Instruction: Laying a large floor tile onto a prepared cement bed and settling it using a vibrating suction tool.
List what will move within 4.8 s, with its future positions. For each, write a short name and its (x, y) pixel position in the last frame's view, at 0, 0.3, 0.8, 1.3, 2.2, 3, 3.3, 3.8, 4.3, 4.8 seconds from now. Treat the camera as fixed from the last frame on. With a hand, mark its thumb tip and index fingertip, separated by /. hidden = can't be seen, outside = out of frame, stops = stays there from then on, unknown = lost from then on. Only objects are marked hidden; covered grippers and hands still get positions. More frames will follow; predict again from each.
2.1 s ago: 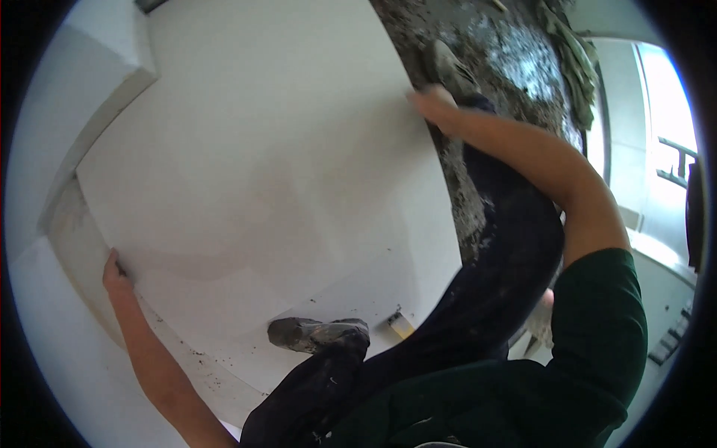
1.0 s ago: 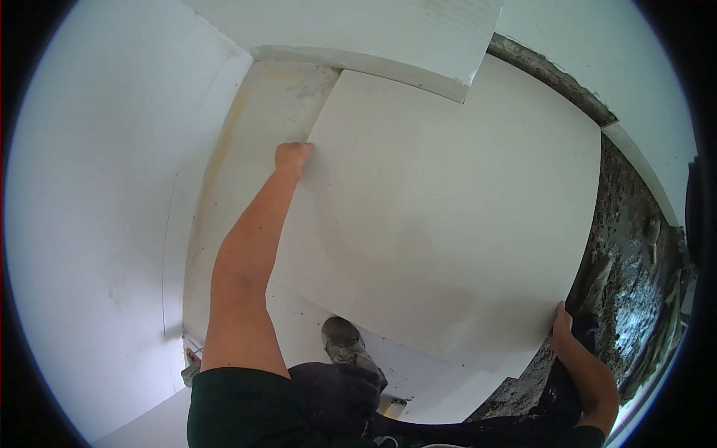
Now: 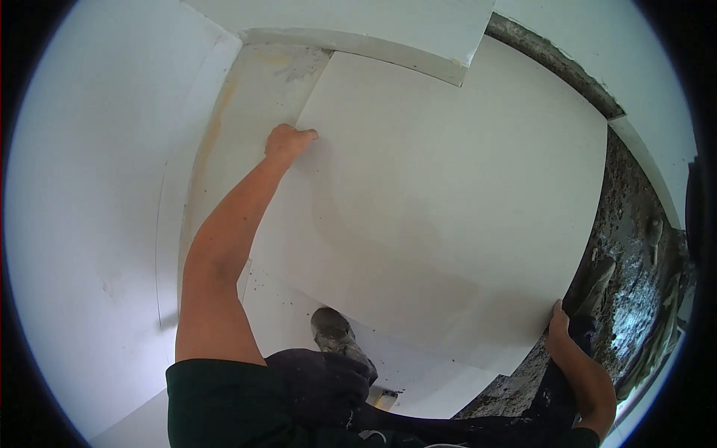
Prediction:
large white notched floor tile: (443, 196) (442, 197) (433, 201) (451, 190) (448, 174) stops
left hand: (314, 137)/(297, 142) (318, 143)/(293, 140) (321, 148)/(290, 137) (312, 149)/(285, 131) (433, 227)/(404, 158) (457, 277)/(414, 275) (419, 341)/(380, 357) (361, 297)/(317, 304) (367, 302)/(326, 306) (365, 299)/(334, 300)
right hand: (557, 300)/(549, 305) (554, 299)/(545, 303) (551, 298)/(544, 311) (522, 267)/(530, 281) (513, 201)/(508, 161) (515, 174)/(514, 137) (491, 189)/(482, 154) (396, 223)/(384, 177) (335, 200)/(327, 155) (308, 231)/(288, 195)

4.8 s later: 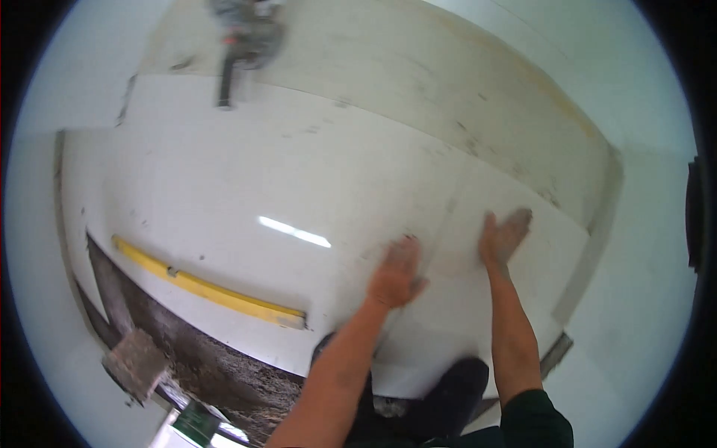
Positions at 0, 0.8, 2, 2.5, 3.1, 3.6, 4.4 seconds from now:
grey vibrating suction tool: (247, 31) (268, 57) (487, 415) (519, 348) (544, 306) (531, 307) (531, 285)
left hand: (426, 280)/(415, 244) (423, 281)/(417, 252) (516, 316)/(537, 300) (472, 261)/(486, 226) (562, 329)/(574, 316) (459, 282)/(447, 258) (564, 313)/(570, 300)
right hand: (480, 212)/(519, 202) (253, 96)/(264, 98) (460, 444)/(463, 442) (495, 382)/(497, 380) (507, 340)/(508, 337) (504, 342)/(503, 341) (506, 320)/(506, 328)

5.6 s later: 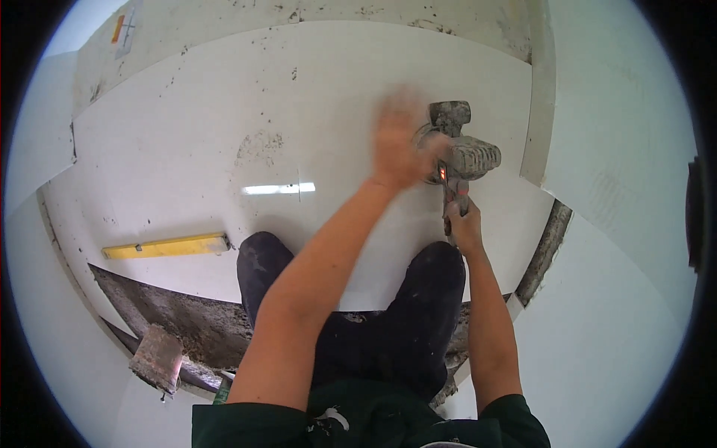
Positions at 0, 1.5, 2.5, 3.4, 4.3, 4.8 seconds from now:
grey vibrating suction tool: (454, 155) (447, 92) (446, 85) (446, 96) (448, 118) (457, 126)
left hand: (438, 138)/(418, 103) (332, 117)/(289, 108) unknown
right hand: (448, 200)/(446, 208) (461, 112)/(445, 146) (460, 106)/(444, 141) (459, 120)/(440, 154) (456, 145)/(431, 177) (471, 148)/(455, 184)

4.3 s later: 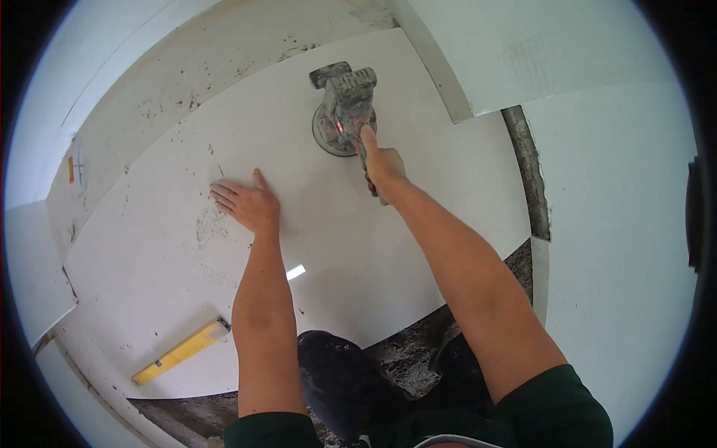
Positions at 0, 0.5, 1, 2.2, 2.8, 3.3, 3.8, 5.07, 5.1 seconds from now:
grey vibrating suction tool: (346, 112) (355, 112) (405, 169) (448, 224) (484, 172) (485, 165) (486, 165) (424, 158) (415, 147)
right hand: (366, 129)/(367, 172) (380, 123)/(391, 164) (428, 189)/(429, 225) (455, 250)/(436, 271) (488, 189)/(470, 215) (490, 182)/(472, 207) (491, 181)/(475, 207) (449, 183)/(442, 215) (439, 168)/(434, 203)

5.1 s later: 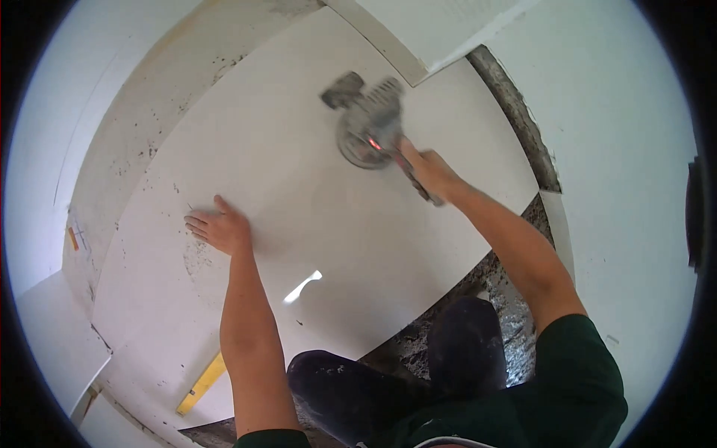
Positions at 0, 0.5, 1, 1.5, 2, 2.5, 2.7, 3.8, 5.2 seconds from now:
grey vibrating suction tool: (369, 125) (299, 88) (303, 90) (308, 88) (311, 94) (314, 95) (314, 96) (304, 89) (314, 175)
right hand: (401, 142)/(409, 181) (325, 93)/(349, 130) (328, 95)/(352, 131) (331, 93)/(352, 131) (336, 100)/(354, 137) (340, 102)/(355, 141) (340, 103)/(356, 142) (330, 94)/(345, 134) (341, 186)/(351, 222)

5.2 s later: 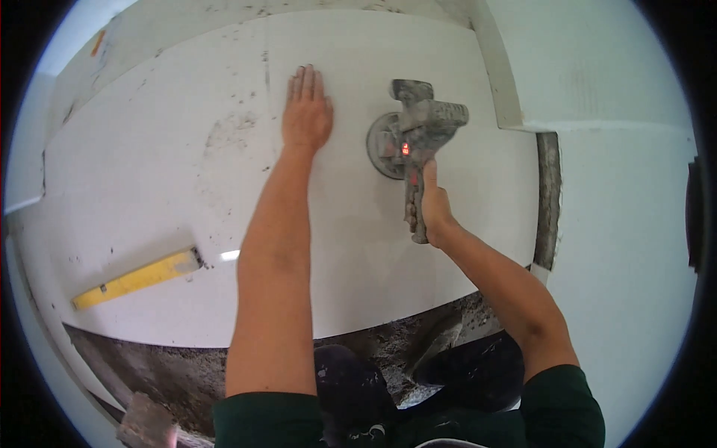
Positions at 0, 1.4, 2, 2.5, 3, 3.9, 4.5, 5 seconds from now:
grey vibrating suction tool: (413, 134) (335, 47) (330, 44) (327, 43) (327, 43) (331, 40) (346, 81) (387, 154)
left hand: (331, 104)/(316, 76) (347, 186)/(322, 156) (346, 186)/(318, 159) (346, 187)/(317, 159) (346, 185)/(316, 158) (346, 183)/(316, 155) (340, 173)/(314, 149) (344, 268)/(307, 257)
right hand: (433, 156)/(413, 193) (358, 54)/(361, 95) (354, 49)/(359, 92) (353, 49)/(358, 91) (353, 48)/(358, 89) (355, 45)/(361, 81) (375, 73)/(368, 117) (423, 162)/(410, 198)

